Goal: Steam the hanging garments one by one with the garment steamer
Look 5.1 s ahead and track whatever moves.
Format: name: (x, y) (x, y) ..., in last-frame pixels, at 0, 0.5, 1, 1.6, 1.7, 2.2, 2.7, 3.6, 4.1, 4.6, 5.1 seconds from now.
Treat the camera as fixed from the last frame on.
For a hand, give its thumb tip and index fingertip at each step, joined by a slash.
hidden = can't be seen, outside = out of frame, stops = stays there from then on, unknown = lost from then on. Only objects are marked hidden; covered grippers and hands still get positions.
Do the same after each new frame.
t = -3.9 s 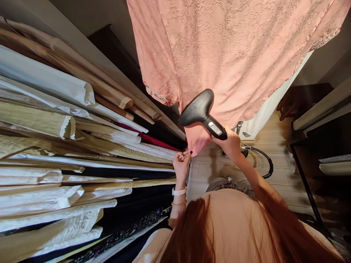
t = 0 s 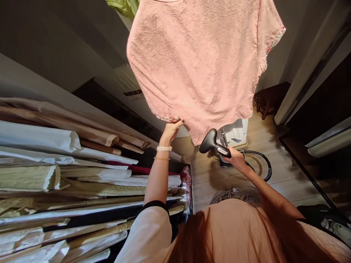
black garment steamer head: (213, 144) (214, 150) (201, 152) (201, 141) (204, 142) (210, 140) (207, 135) (194, 144) (195, 145) (209, 143) (209, 145)
pink short-sleeved blouse on a hanger: (187, 71) (181, 70) (182, 74) (190, 68) (189, 68) (191, 69) (192, 68) (185, 75) (179, 75) (185, 75) (187, 73)
right hand: (225, 156)/(226, 151) (226, 165)/(227, 158) (216, 162)/(215, 155) (212, 151)/(213, 147) (214, 152)/(215, 149) (221, 151)/(222, 148) (219, 147)/(219, 143) (210, 152)/(208, 146) (211, 152)/(209, 147) (214, 159)/(218, 157) (209, 158)/(213, 159)

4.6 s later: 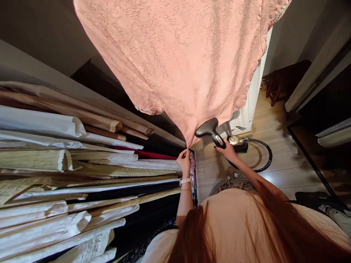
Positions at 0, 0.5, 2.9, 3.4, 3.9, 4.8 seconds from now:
black garment steamer head: (211, 131) (211, 133) (206, 144) (199, 131) stops
pink short-sleeved blouse on a hanger: (184, 51) (186, 48) (186, 56) hidden hidden (193, 40)
left hand: (188, 151)/(188, 150) (185, 144)/(184, 138) (179, 121)/(176, 120) unknown
right hand: (216, 148)/(220, 145) (211, 147)/(214, 147) (201, 158)/(203, 159) (193, 145)/(194, 148) (190, 142)/(192, 145) (192, 140)/(193, 145)

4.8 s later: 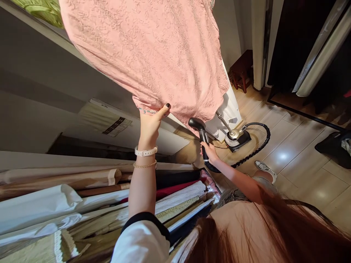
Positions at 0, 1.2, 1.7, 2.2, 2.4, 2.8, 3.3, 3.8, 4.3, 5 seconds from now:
black garment steamer head: (200, 129) (200, 136) (200, 139) (262, 101) (265, 80) (237, 85) (222, 90) (217, 92) (217, 91) (214, 91)
pink short-sleeved blouse on a hanger: (159, 47) (156, 51) (155, 42) (156, 53) (156, 53) (156, 53) (155, 59) (147, 57) stops
left hand: (171, 105)/(146, 88) (167, 107)/(151, 96) (163, 105)/(152, 97) (201, 133)/(202, 131) (245, 110)/(245, 109) (219, 109)/(219, 109) (210, 114)/(210, 117) (210, 116)/(210, 120) stops
right hand: (200, 140)/(203, 145) (202, 148)/(206, 152) (205, 152)/(210, 153) (263, 116)/(270, 117) (273, 93)/(277, 90) (256, 84)/(254, 80) (238, 82)/(233, 79) (233, 83)/(229, 81) (233, 86)/(229, 82) (230, 86)/(226, 83)

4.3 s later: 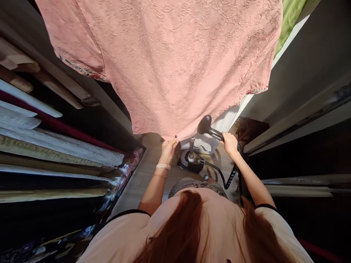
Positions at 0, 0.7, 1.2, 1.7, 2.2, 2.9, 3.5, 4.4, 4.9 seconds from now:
black garment steamer head: (208, 127) (206, 125) (206, 128) (213, 125) (204, 132) (217, 116) (226, 106) (224, 108) (274, 65)
pink short-sleeved blouse on a hanger: (170, 55) (163, 52) (159, 44) (162, 46) (158, 48) (149, 32) (147, 21) (165, 20) (219, 26)
left hand: (178, 138)/(174, 139) (175, 137)/(172, 141) (175, 137)/(172, 139) (176, 137)/(172, 138) (176, 137)/(172, 138) (174, 139)/(171, 139) (173, 140)/(171, 139) (173, 140)/(170, 139) (187, 145)/(190, 144)
right hand: (220, 139)/(221, 134) (219, 137)/(219, 132) (219, 138)/(219, 134) (223, 137)/(224, 134) (220, 141)/(220, 137) (233, 128)/(233, 124) (238, 123)/(240, 119) (245, 121)/(246, 116) (284, 97)/(294, 86)

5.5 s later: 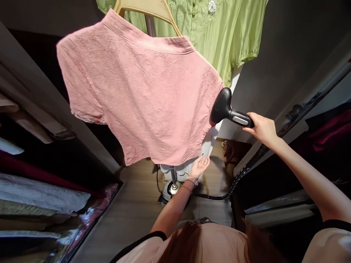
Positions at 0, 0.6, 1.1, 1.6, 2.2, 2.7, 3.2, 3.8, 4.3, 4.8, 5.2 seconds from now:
black garment steamer head: (227, 110) (219, 110) (221, 107) (229, 108) (234, 116) (250, 115) (263, 114) (251, 121) (285, 130) (258, 156) (214, 160)
pink short-sleeved blouse on a hanger: (151, 99) (134, 99) (140, 99) (135, 96) (141, 102) (155, 107) (175, 101) (175, 106) (174, 109) (176, 108) (178, 108)
left hand: (203, 156)/(205, 153) (187, 156)/(186, 152) (186, 156)/(184, 153) (183, 158)/(182, 156) (178, 165)/(177, 162) (206, 150)/(198, 143) (223, 138)/(222, 138) (230, 141)/(229, 141) (206, 155)/(208, 155) unknown
right hand: (242, 125)/(245, 116) (234, 126)/(237, 120) (235, 124)/(238, 117) (241, 124)/(245, 118) (243, 133)/(245, 127) (251, 138)/(255, 137) (264, 144)/(269, 138) (258, 145)/(262, 139) (270, 150)/(275, 151) (247, 173)/(250, 170) (196, 178)/(204, 177)

